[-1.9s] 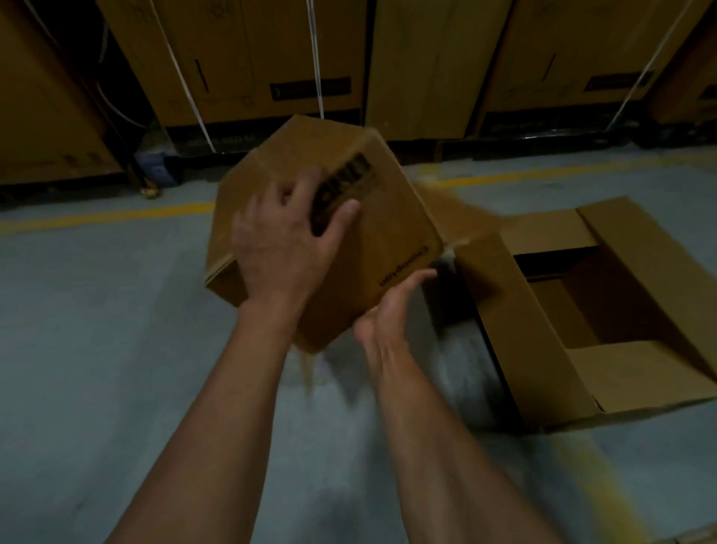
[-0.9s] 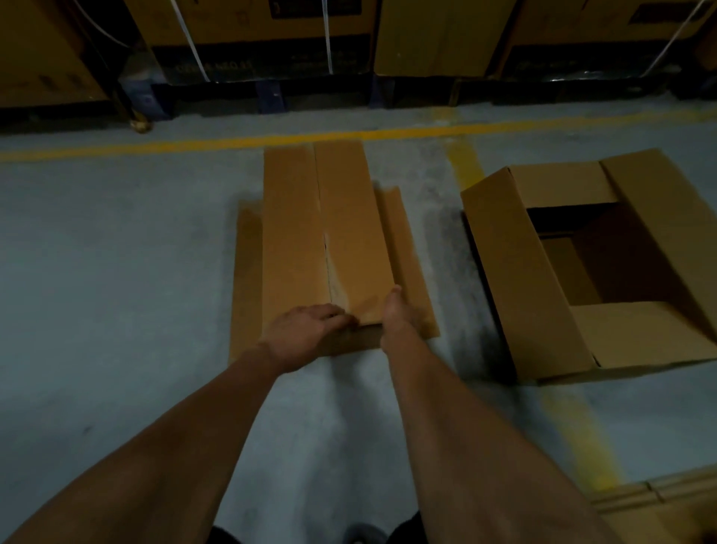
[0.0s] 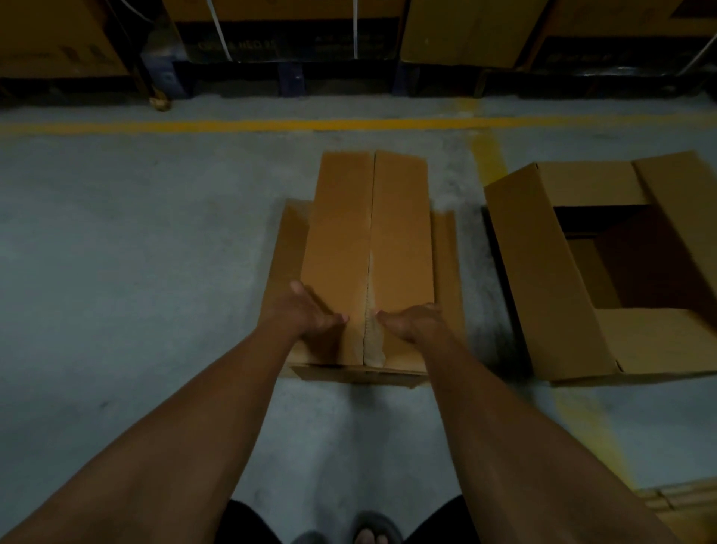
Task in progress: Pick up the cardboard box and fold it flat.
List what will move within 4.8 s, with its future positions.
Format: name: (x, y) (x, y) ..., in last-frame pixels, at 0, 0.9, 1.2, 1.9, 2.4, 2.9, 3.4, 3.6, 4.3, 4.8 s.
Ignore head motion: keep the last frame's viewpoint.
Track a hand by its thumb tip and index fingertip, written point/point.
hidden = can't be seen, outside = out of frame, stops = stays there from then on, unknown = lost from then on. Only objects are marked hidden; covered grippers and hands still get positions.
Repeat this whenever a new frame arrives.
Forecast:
brown Crompton cardboard box: (367, 269) (363, 268) (353, 269) (358, 268) (362, 262) (370, 261) (364, 261) (367, 264) (362, 271) (355, 326)
left hand: (348, 320)/(298, 289) (308, 270)/(275, 227) (270, 277)/(275, 263) (316, 308)/(291, 281) (354, 313)/(364, 290) (387, 314)/(379, 298) (388, 309)/(381, 297) (408, 281)/(386, 306) (385, 376)/(395, 363) (371, 439)/(361, 425)
right hand: (370, 309)/(434, 308) (359, 318)/(389, 265) (363, 325)/(365, 274) (360, 320)/(374, 266) (417, 289)/(431, 242) (442, 316)/(456, 288) (442, 286)/(443, 298) (454, 273)/(447, 295) (408, 294)/(441, 283) (412, 316)/(432, 287)

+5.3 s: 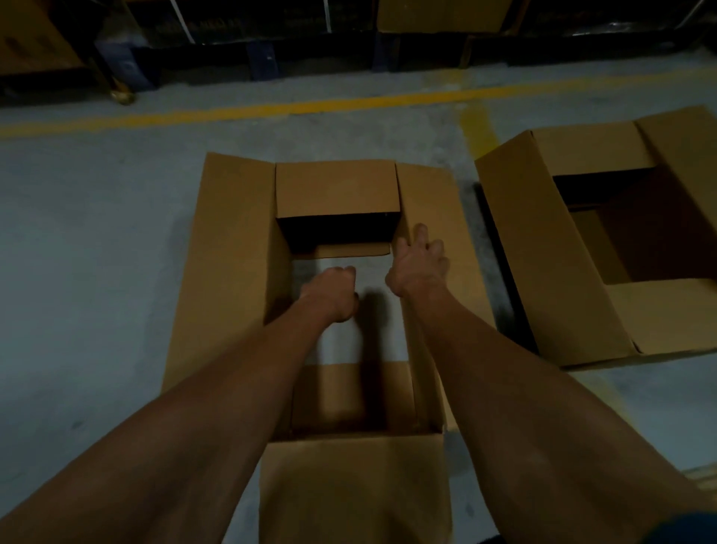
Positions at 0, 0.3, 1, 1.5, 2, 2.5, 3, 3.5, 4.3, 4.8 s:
brown Crompton cardboard box: (342, 320) (342, 319) (344, 307) (341, 306) (344, 307) (347, 300) (340, 250) (353, 251) (487, 7) hidden
left hand: (355, 294)/(349, 275) (347, 276)/(339, 243) (331, 198)/(339, 149) (333, 208)/(336, 162) (276, 300)/(260, 245) (281, 298)/(260, 277) (241, 202)/(202, 168) (191, 99)/(181, 93) unknown
right hand: (396, 275)/(404, 248) (405, 268)/(404, 248) (399, 271)/(400, 241) (400, 272)/(399, 234) (408, 291)/(438, 243) (420, 279)/(427, 278) (423, 217)/(424, 215) (443, 222)/(418, 180) outside unknown

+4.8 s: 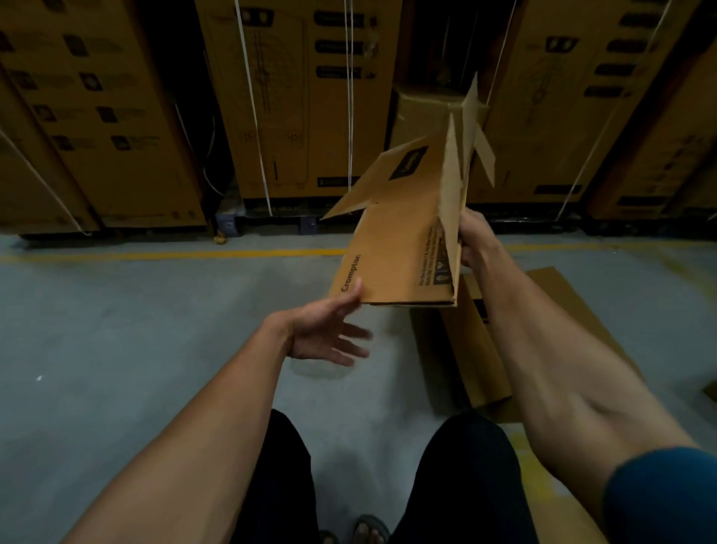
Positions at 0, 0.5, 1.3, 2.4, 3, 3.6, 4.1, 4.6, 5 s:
brown Crompton cardboard box: (406, 219) (380, 237) (387, 237) (415, 240) (552, 289) outside outside outside outside
left hand: (363, 283)/(369, 305) (342, 276)/(346, 272) (340, 268)/(335, 262) (365, 273)/(357, 266) (503, 317)/(502, 312) (645, 446)/(638, 437) outside (582, 543)/outside outside
right hand: (438, 213)/(436, 218) (442, 246)/(437, 257) (448, 290)/(447, 298) (446, 294)/(464, 296) (606, 358)/(614, 358) outside outside outside outside

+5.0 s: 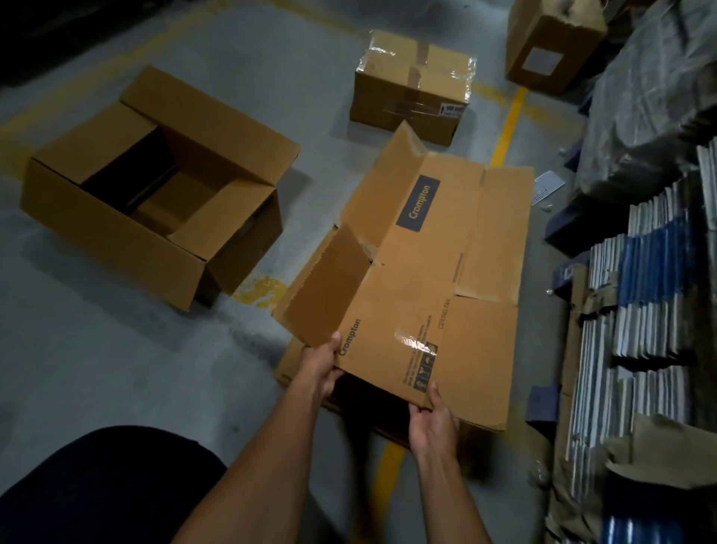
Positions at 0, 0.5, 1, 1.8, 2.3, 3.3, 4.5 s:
brown Crompton cardboard box: (412, 280) (391, 283) (398, 298) (375, 287) stops
brown cardboard box: (166, 191) (166, 191) (166, 191) (166, 191) (166, 191) (122, 241) (3, 333)
left hand: (341, 338)/(343, 344) (323, 346)/(331, 349) (324, 355)/(333, 360) (313, 316)/(314, 313) (152, 261)/(165, 252) (91, 330)/(97, 331) outside
right hand: (427, 385)/(439, 382) (410, 385)/(415, 384) (406, 406)/(397, 406) (342, 342)/(339, 333) (205, 277)/(198, 264) (103, 332)/(100, 322) (47, 436)/(20, 428)

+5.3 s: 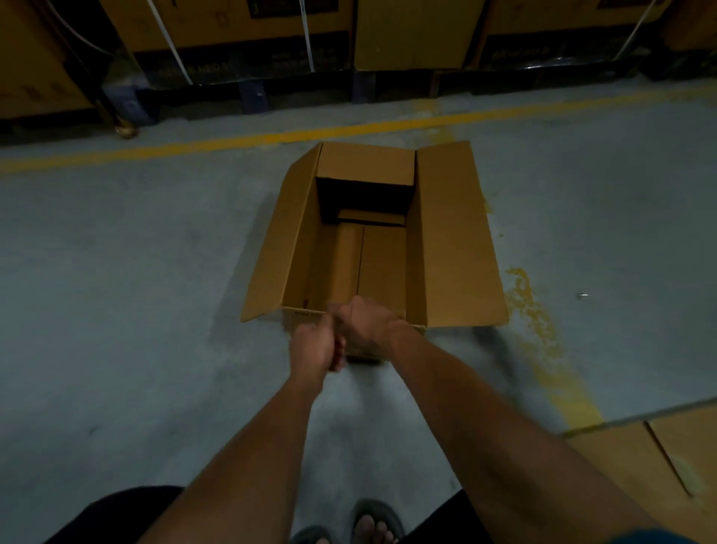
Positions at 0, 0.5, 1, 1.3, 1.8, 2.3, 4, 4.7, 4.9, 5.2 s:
brown cardboard box: (367, 247) (367, 247) (365, 244) (365, 239) (330, 171) (362, 189) (408, 235) (391, 240) (389, 240) (384, 270)
left hand: (325, 320)/(341, 342) (311, 341)/(334, 344) (307, 340)/(340, 334) (299, 327)/(333, 317) (228, 211)/(245, 226) (389, 166)/(357, 157) (443, 250)/(443, 241) (374, 288)/(369, 265) (372, 293)/(340, 273) (363, 306)/(330, 308)
right hand: (345, 329)/(338, 321) (347, 326)/(332, 312) (340, 320)/(328, 306) (317, 292)/(333, 289) (342, 163)/(352, 210) (453, 232)/(399, 220) (397, 312)/(418, 302) (425, 286)/(476, 285) (409, 289)/(457, 284) (404, 295)/(434, 323)

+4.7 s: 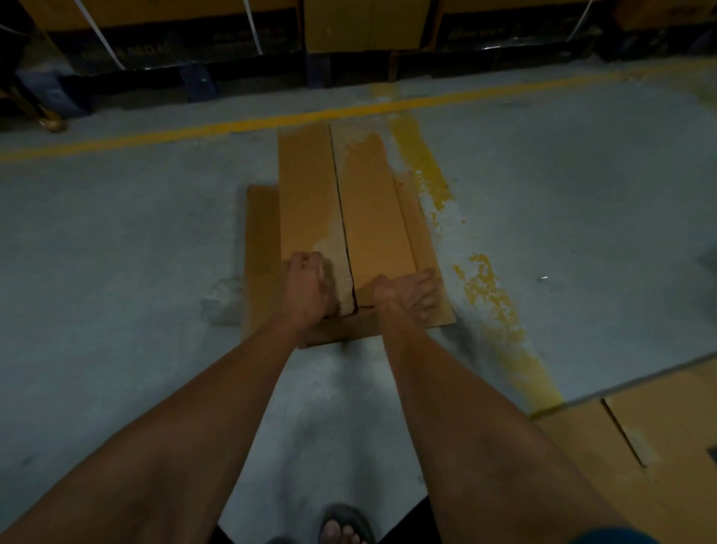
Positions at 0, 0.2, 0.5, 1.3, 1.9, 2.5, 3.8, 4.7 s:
brown cardboard box: (345, 233) (343, 233) (338, 266) (332, 265) (332, 265) (331, 266) (328, 266) (323, 271)
left hand: (326, 286)/(320, 262) (325, 291)/(291, 271) (314, 306)/(281, 310) (350, 300)/(299, 265) (302, 270)/(281, 234) (246, 273)/(240, 254) (276, 311)/(260, 290) (340, 354)/(333, 344)
right hand: (380, 281)/(433, 276) (364, 284)/(415, 276) (358, 292)/(394, 318) (335, 321)/(384, 270) (354, 277)/(370, 224) (381, 293)/(410, 259) (395, 286)/(405, 267) (381, 275)/(391, 284)

